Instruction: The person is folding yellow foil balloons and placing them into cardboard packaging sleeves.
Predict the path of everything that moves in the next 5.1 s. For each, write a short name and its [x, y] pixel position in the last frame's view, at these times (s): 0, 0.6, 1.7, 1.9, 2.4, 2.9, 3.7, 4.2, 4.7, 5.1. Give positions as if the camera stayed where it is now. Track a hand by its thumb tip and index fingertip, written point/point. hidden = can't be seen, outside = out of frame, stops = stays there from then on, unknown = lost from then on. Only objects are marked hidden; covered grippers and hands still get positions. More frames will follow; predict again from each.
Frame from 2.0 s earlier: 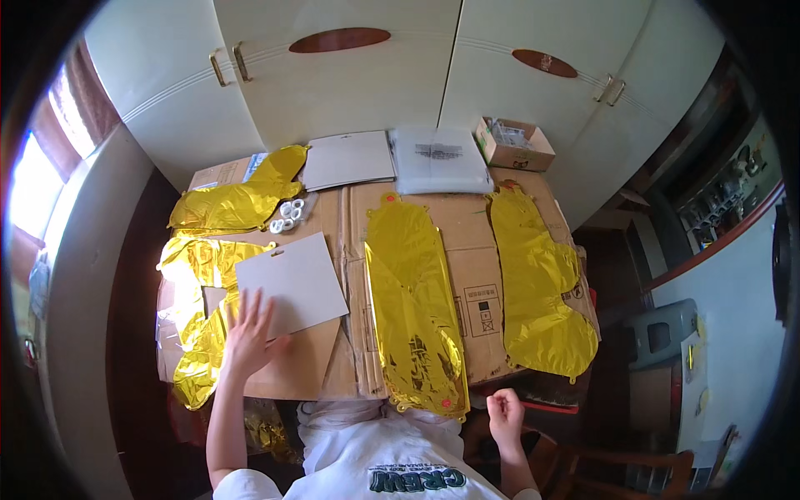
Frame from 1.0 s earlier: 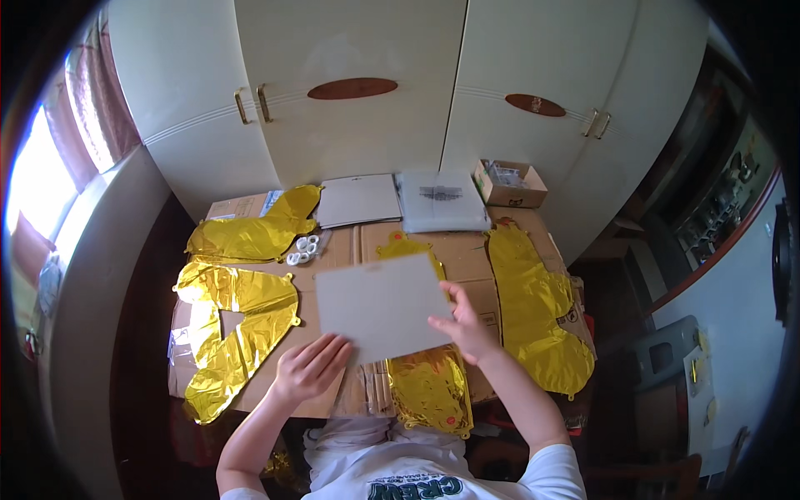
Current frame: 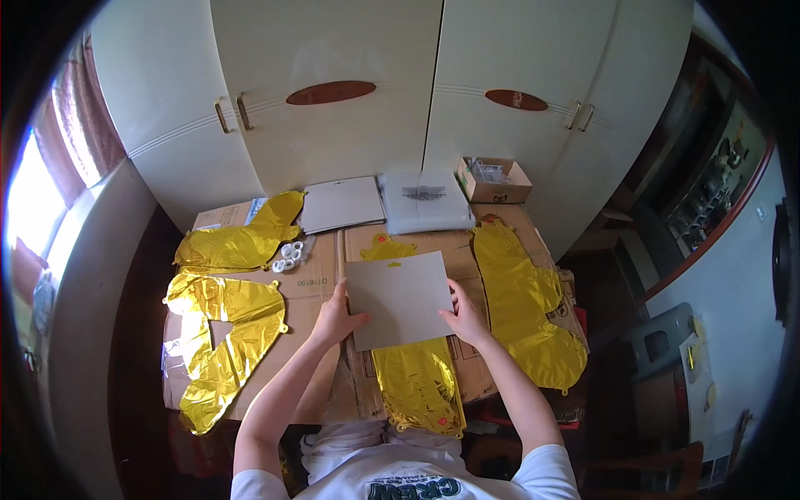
long gold foil balloon: [411, 350] [411, 350] [411, 350] [411, 350] [406, 347] [398, 307] [398, 295] stops
left hand: [366, 315]/[349, 281] [369, 322]/[363, 284] [404, 339]/[428, 292] [404, 342]/[436, 315] unknown
right hand: [439, 312]/[447, 278] [421, 327]/[410, 316] [420, 333]/[412, 326] [443, 351]/[426, 335] [454, 400]/[436, 395] [425, 313]/[426, 308] [419, 371]/[412, 351] [420, 366]/[413, 349] stops

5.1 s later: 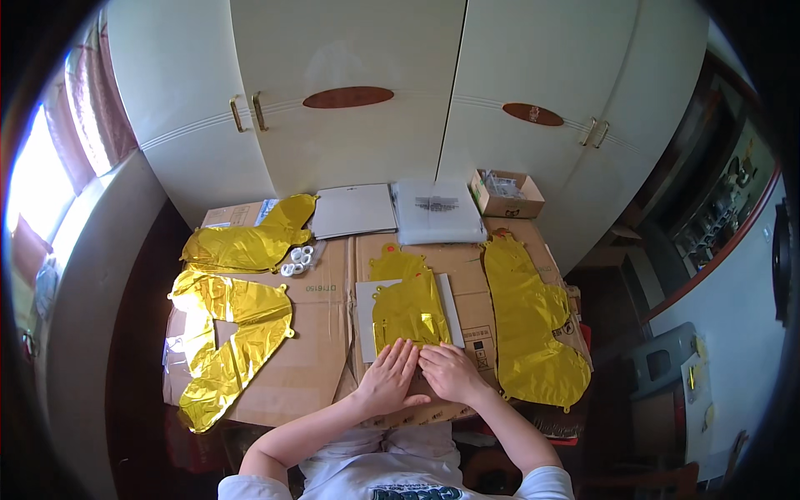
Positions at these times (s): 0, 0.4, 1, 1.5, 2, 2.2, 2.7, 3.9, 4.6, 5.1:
cardboard packaging card with FALL print and grey back: [409, 316] [409, 316] [409, 316] [409, 316] [409, 316] [407, 314] [474, 232] [443, 335] [408, 394] [404, 364]
long gold foil balloon: [408, 306] [407, 305] [405, 307] [406, 306] [407, 305] [406, 304] [406, 303] [409, 330] [409, 326] [407, 313]
right hand: [426, 372]/[419, 357] [442, 348]/[437, 337] [441, 348]/[437, 329] [440, 348]/[437, 329] [445, 327]/[446, 309] [449, 296]/[456, 281] [512, 246]/[511, 247] [496, 375]/[494, 368] [455, 399]/[436, 392] [448, 368]/[432, 359]

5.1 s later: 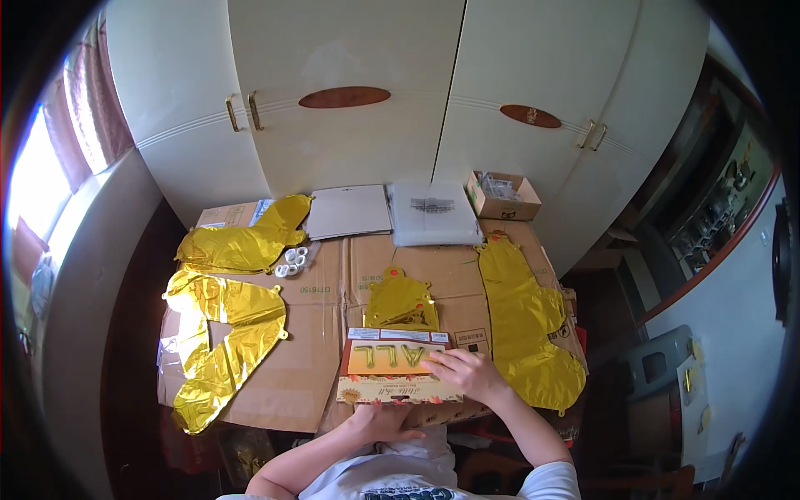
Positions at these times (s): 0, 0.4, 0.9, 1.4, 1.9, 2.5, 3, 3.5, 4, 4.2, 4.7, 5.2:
cardboard packaging card with FALL print and grey back: [399, 366] [401, 359] [444, 325] [454, 329] [407, 399] [403, 371] stops
long gold foil balloon: [401, 315] [400, 310] [402, 334] [403, 335] [402, 321] [402, 321] [402, 321] [403, 307] [396, 305] [388, 310] [394, 311] [397, 311]
left hand: [421, 435]/[414, 394] [423, 434]/[418, 388] [427, 431]/[426, 381] [428, 425]/[420, 376] [350, 400]/[340, 372] [414, 411]/[416, 377] [419, 408]/[419, 373] stops
right hand: [443, 371]/[426, 362] [445, 358]/[428, 347] [476, 354]/[475, 326] [483, 359]/[479, 343] [451, 403]/[434, 396] [449, 383]/[434, 369] [431, 365]/[427, 348] [405, 278]/[415, 260] [410, 289]/[413, 277] [409, 311]/[403, 299] [399, 311]/[404, 287] [400, 310]/[402, 293]

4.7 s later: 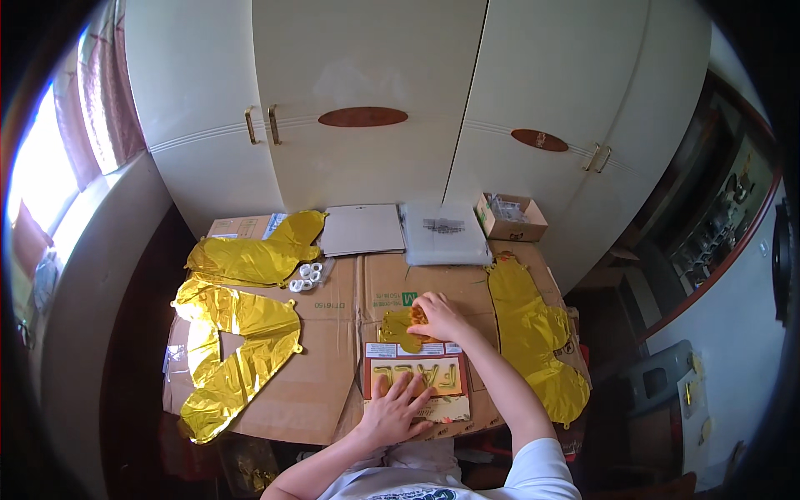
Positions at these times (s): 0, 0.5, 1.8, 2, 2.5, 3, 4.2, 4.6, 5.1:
cardboard packaging card with FALL print and grey back: [415, 382] [417, 382] [416, 382] [416, 381] [417, 381] [415, 382] [418, 410] [421, 429] [415, 393]
long gold foil balloon: [410, 327] [412, 328] [414, 320] [413, 321] [415, 321] [412, 333] [415, 340] [416, 349] [413, 332]
left hand: [431, 422]/[431, 387] [431, 422]/[432, 386] [431, 422]/[431, 386] [431, 421]/[430, 386] [431, 421]/[432, 386] [432, 421]/[431, 387] [412, 450]/[433, 430] [419, 469]/[438, 449] [418, 434]/[430, 410]
right hand: [411, 328]/[416, 305] [411, 327]/[414, 311] [418, 312]/[427, 295] [422, 319]/[428, 310] [425, 315]/[427, 304] [427, 336]/[424, 328] [424, 330]/[427, 313] stops

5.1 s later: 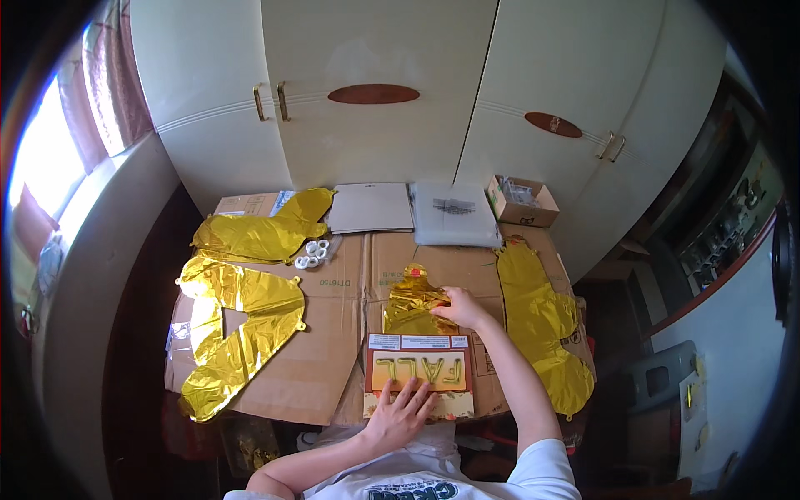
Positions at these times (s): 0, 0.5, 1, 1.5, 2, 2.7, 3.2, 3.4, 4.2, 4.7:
long gold foil balloon: [419, 312] [418, 304] [415, 303] [416, 345] [413, 348] [418, 345] [425, 351] [423, 351] [415, 352] [415, 352]
left hand: [420, 418]/[433, 394] [427, 410]/[435, 383] [427, 408]/[434, 382] [427, 409]/[433, 384] [428, 411]/[434, 384] [418, 374]/[416, 350] [421, 353]/[420, 327] [420, 353]/[421, 326] [408, 351]/[395, 318] [410, 417]/[404, 378]
right hand: [431, 310]/[434, 296] [434, 312]/[436, 295] [434, 312]/[432, 298] [443, 345]/[431, 339] [439, 356]/[429, 345] [433, 369]/[431, 348] [433, 362]/[434, 341] [430, 347]/[430, 327] stops

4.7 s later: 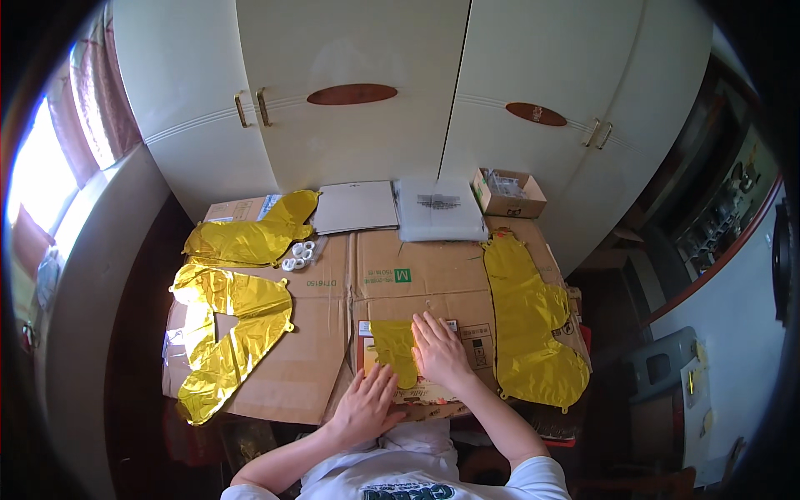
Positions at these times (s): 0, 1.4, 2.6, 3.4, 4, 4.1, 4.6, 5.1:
cardboard packaging card with FALL print and grey back: [409, 362] [289, 377] stops
left hand: [400, 413]/[393, 374] [300, 421]/[299, 406] [393, 347]/[389, 344] [394, 361]/[392, 345] [417, 369]/[411, 349] [418, 369]/[410, 348] [416, 367]/[404, 346] [390, 368]/[387, 343]
right hand: [415, 347]/[414, 323] [415, 351]/[404, 332] [419, 345]/[409, 331] [419, 346]/[408, 332] [418, 344]/[408, 330] [417, 344]/[408, 330] [414, 348]/[408, 332] [409, 352]/[407, 343]

